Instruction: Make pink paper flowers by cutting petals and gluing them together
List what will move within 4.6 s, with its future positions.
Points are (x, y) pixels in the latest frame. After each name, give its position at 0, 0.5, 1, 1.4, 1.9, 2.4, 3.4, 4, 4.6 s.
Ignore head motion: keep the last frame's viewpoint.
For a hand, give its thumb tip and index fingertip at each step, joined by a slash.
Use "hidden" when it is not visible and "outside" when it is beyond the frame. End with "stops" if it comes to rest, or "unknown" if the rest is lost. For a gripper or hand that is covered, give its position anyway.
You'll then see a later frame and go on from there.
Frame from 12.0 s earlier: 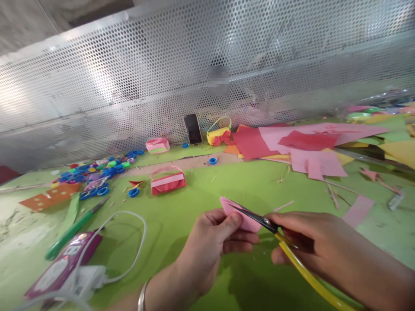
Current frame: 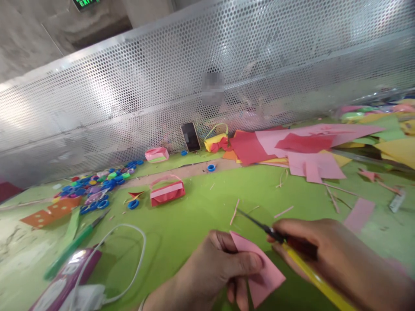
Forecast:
scissors with yellow and red handles: hidden (286, 249) (298, 187) (361, 188) (368, 188) stops
small folded pink paper: (261, 270) (259, 277) (206, 213) (212, 212) (225, 225) (256, 245) (246, 220) (244, 215) (241, 221)
left hand: (270, 258)/(271, 280) (260, 236)/(258, 262) (202, 190)/(204, 202) (207, 190)/(205, 204) (216, 197)/(222, 207) (215, 201)/(214, 203) (246, 244)/(243, 211) (237, 227)/(238, 219) (240, 215)/(235, 232)

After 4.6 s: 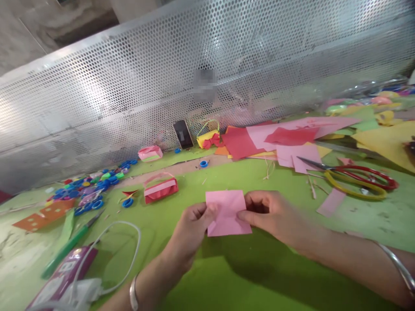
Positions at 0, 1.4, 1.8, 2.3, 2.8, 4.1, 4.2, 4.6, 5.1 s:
small folded pink paper: (228, 213) (239, 223) (236, 214) (232, 221) (234, 232) (231, 221) (232, 223) (231, 220) (227, 222)
left hand: (226, 207)/(223, 223) (220, 202)/(225, 211) (232, 220)/(229, 223) (238, 227)/(236, 226) (234, 226)/(234, 223) (219, 212)/(224, 213) (221, 213)/(225, 215) (214, 199)/(225, 206) (226, 209)/(231, 215)
right hand: (237, 218)/(243, 223) (248, 203)/(241, 207) (238, 205)/(241, 211) (234, 222)/(238, 224) (249, 224)/(235, 230) (236, 219)/(240, 224) (234, 220)/(238, 227) (234, 221)/(242, 229) (233, 241)/(234, 227)

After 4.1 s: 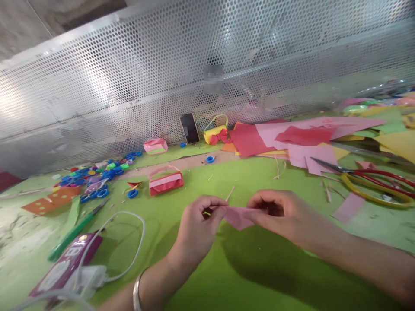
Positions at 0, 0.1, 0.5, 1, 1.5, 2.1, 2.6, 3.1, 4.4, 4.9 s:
small folded pink paper: (239, 217) (240, 219) (241, 216) (235, 217) (247, 236) (242, 234) (246, 210) (244, 211) (239, 217) (244, 218)
left hand: (227, 207)/(232, 208) (228, 208)/(233, 210) (224, 193)/(234, 201) (236, 204)/(240, 211) (239, 221)/(249, 228) (237, 230)/(235, 240) (235, 214)/(234, 213) (228, 208)/(238, 208) (250, 226)/(249, 220) (246, 228)/(249, 219)
right hand: (245, 215)/(248, 220) (244, 216)/(246, 223) (244, 217)/(251, 225) (242, 237)/(242, 222) (234, 258)/(235, 232) (243, 253)/(232, 220) (255, 209)/(248, 206) (250, 212)/(251, 216) (255, 217)/(238, 219) (243, 219)/(246, 224)

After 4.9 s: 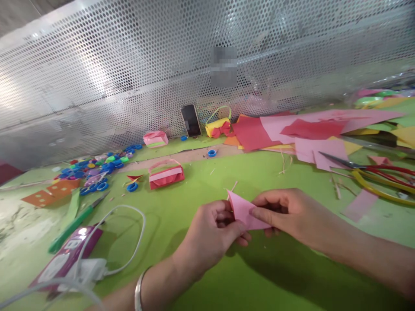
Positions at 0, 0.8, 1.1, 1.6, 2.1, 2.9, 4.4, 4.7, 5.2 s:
small folded pink paper: (246, 214) (270, 251) (281, 271) (261, 227) (261, 221) (257, 212) (249, 207) (250, 214) (248, 212)
left hand: (249, 225)/(252, 216) (258, 260)/(254, 224) (262, 271)/(262, 250) (255, 229)/(247, 231) (248, 214)/(244, 212) (249, 209)/(245, 210) (267, 230)/(252, 213) (253, 225)/(250, 210) (253, 229)/(247, 212)
right hand: (246, 216)/(248, 220) (246, 234)/(255, 242) (249, 231)/(263, 244) (253, 226)/(249, 221) (263, 213)/(261, 213) (254, 205)/(246, 206) (247, 230)/(243, 215) (248, 211)/(241, 202) (250, 217)/(239, 188)

